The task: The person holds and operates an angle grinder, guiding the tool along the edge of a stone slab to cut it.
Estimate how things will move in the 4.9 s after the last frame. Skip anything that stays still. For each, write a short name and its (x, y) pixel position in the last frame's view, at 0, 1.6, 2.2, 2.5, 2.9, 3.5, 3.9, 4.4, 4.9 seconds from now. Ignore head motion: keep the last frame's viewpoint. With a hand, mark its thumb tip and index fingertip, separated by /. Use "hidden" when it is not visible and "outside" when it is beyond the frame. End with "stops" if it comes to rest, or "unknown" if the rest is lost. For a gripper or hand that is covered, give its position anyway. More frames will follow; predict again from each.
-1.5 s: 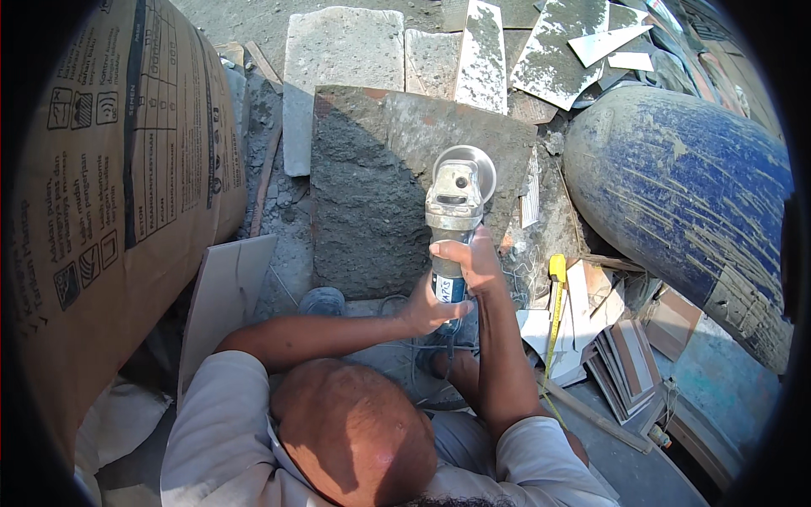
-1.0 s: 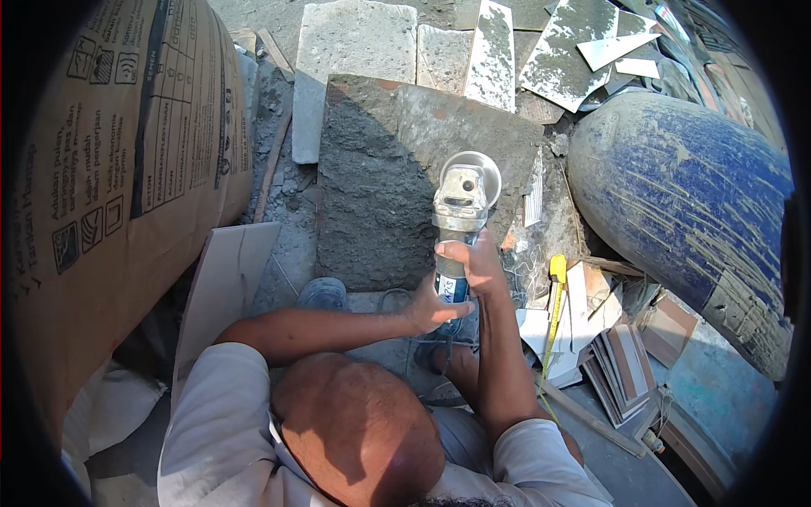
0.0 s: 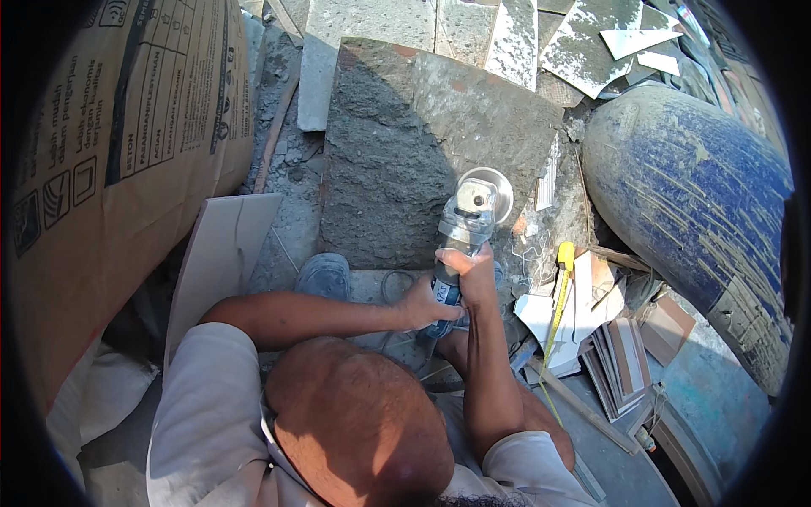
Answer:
blue and silver angle grinder: (461, 241) (474, 230) (460, 236) (472, 228) (469, 226) (468, 222) (470, 215) (478, 212) (485, 208)
left hand: (461, 314)/(461, 292) (468, 305)/(469, 281) (470, 306)/(470, 277) (473, 305)/(474, 278) (473, 303)/(474, 274) (479, 297)/(481, 267) (482, 291)/(484, 262) (486, 286)/(487, 260) (492, 281)/(491, 258)
right hand: (439, 252)/(450, 233) (450, 239)/(459, 225) (443, 245)/(451, 227) (450, 241)/(457, 225) (447, 242)/(455, 224) (454, 233)/(459, 219) (457, 226)/(463, 213) (461, 220)/(466, 209) (469, 214)/(473, 206)

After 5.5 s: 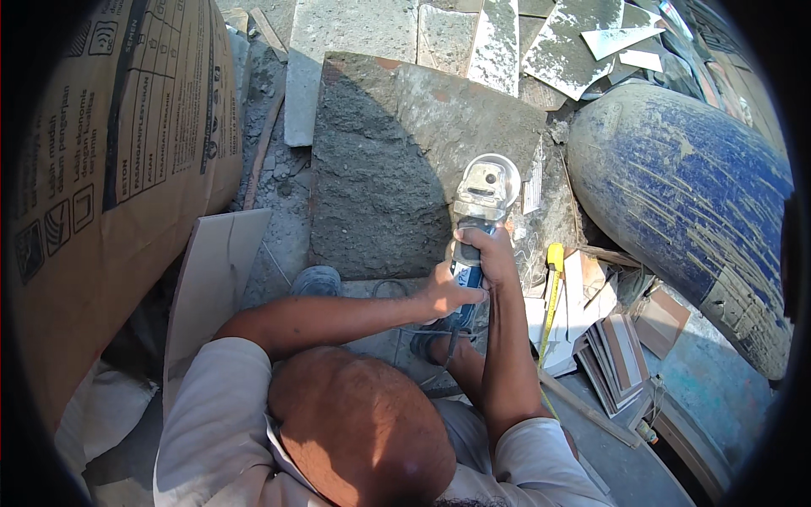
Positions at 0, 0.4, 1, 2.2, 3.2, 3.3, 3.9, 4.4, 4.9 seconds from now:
blue and silver angle grinder: (474, 227) (477, 235) (475, 224) (493, 216) (509, 245) (506, 242) (508, 247) (542, 242) (609, 271)
left hand: (480, 298)/(481, 273) (480, 303)/(481, 278) (484, 296)/(484, 270) (498, 286)/(496, 266) (501, 305)/(500, 291) (501, 306)/(499, 293) (501, 308)/(501, 291) (531, 309)/(529, 294) (581, 338)/(577, 307)
right hand: (457, 235)/(460, 225) (461, 241)/(464, 228) (464, 233)/(467, 219) (482, 223)/(485, 214) (499, 244)/(500, 236) (497, 245)/(497, 237) (497, 250)/(498, 243) (533, 243)/(527, 240) (600, 268)/(585, 259)

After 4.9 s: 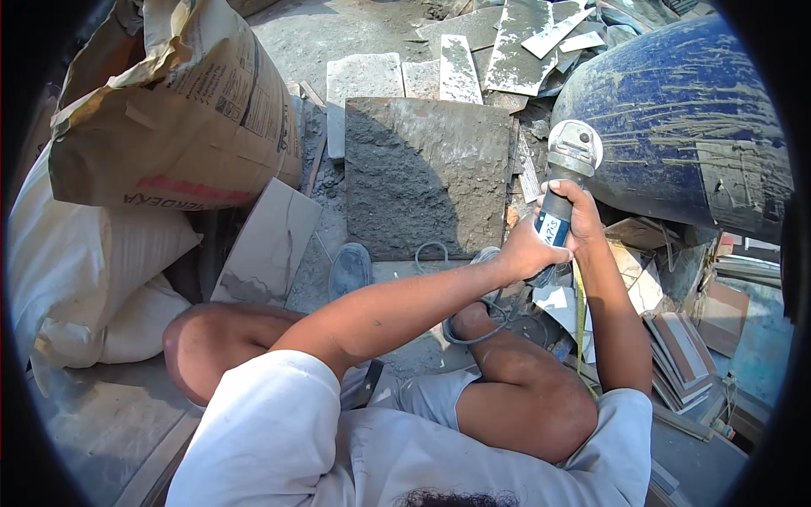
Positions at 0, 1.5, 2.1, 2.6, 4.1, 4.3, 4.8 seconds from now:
blue and silver angle grinder: (564, 185) (500, 250) (499, 256) (508, 257) (513, 248) (503, 237) (505, 224)
left hand: (566, 256)/(555, 232) (519, 297)/(506, 280) (516, 302)/(506, 288) (519, 302)/(511, 294) (525, 292)/(517, 285) (524, 282)/(515, 273) (524, 273)/(517, 266)
right hand: (551, 183)/(542, 185) (489, 252)/(490, 240) (490, 253)/(492, 247) (495, 256)/(497, 250) (503, 246)/(505, 240) (495, 236)/(498, 229) (497, 226)/(499, 219)

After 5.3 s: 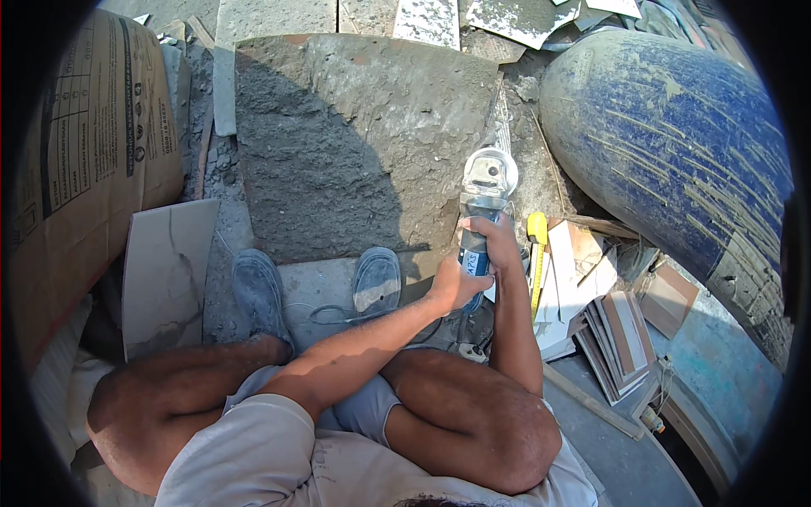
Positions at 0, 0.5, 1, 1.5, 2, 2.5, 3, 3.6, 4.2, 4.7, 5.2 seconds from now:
blue and silver angle grinder: (479, 215) (480, 217) (471, 213) (481, 209) (479, 207) (489, 199) (493, 203) (492, 206) (476, 204) (479, 212) (470, 221)
left hand: (490, 280)/(482, 267) (490, 279)/(482, 263) (487, 275)/(478, 257) (492, 273)/(481, 256) (492, 269)/(483, 251) (498, 264)/(489, 249) (500, 267)/(493, 253) (500, 266)/(489, 253) (492, 267)/(481, 252) (488, 280)/(478, 264) (481, 287)/(473, 270)
right hand: (466, 225)/(467, 210) (468, 224)/(470, 211) (461, 219)/(465, 204) (466, 216)/(472, 200) (469, 212)/(473, 200) (474, 205)/(477, 195) (481, 206)/(481, 198) (480, 207)/(480, 198) (464, 210)/(469, 196) (462, 225)/(466, 207) (455, 233)/(461, 213)

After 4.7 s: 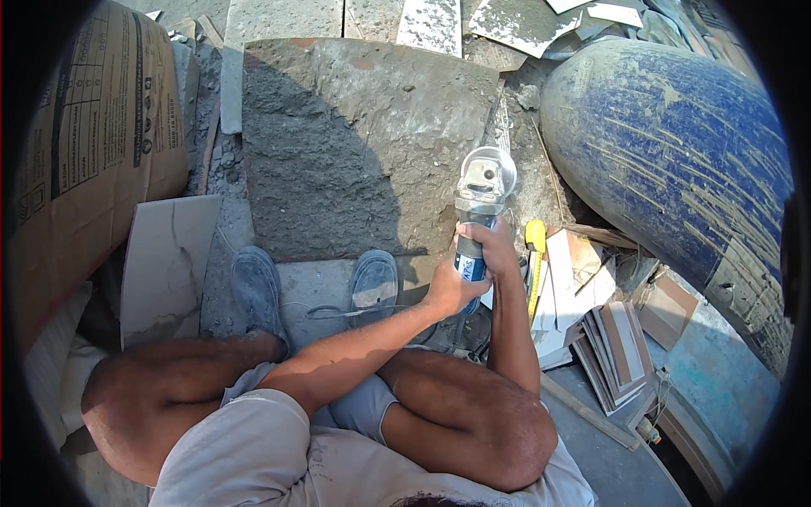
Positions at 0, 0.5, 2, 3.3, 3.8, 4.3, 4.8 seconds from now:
blue and silver angle grinder: (476, 218) (467, 227) (466, 218) (459, 206) (473, 196) (484, 189) (490, 187)
left hand: (484, 286)/(475, 270) (477, 293)/(469, 276) (484, 279)/(474, 262) (487, 266)/(472, 247) (495, 257)/(486, 243) (499, 251)/(490, 235) (506, 249)/(497, 233)
right hand: (459, 230)/(463, 213) (452, 237)/(458, 219) (452, 229)/(458, 214) (446, 215)/(452, 200) (463, 204)/(466, 189) (469, 194)/(469, 183) (477, 194)/(479, 180)

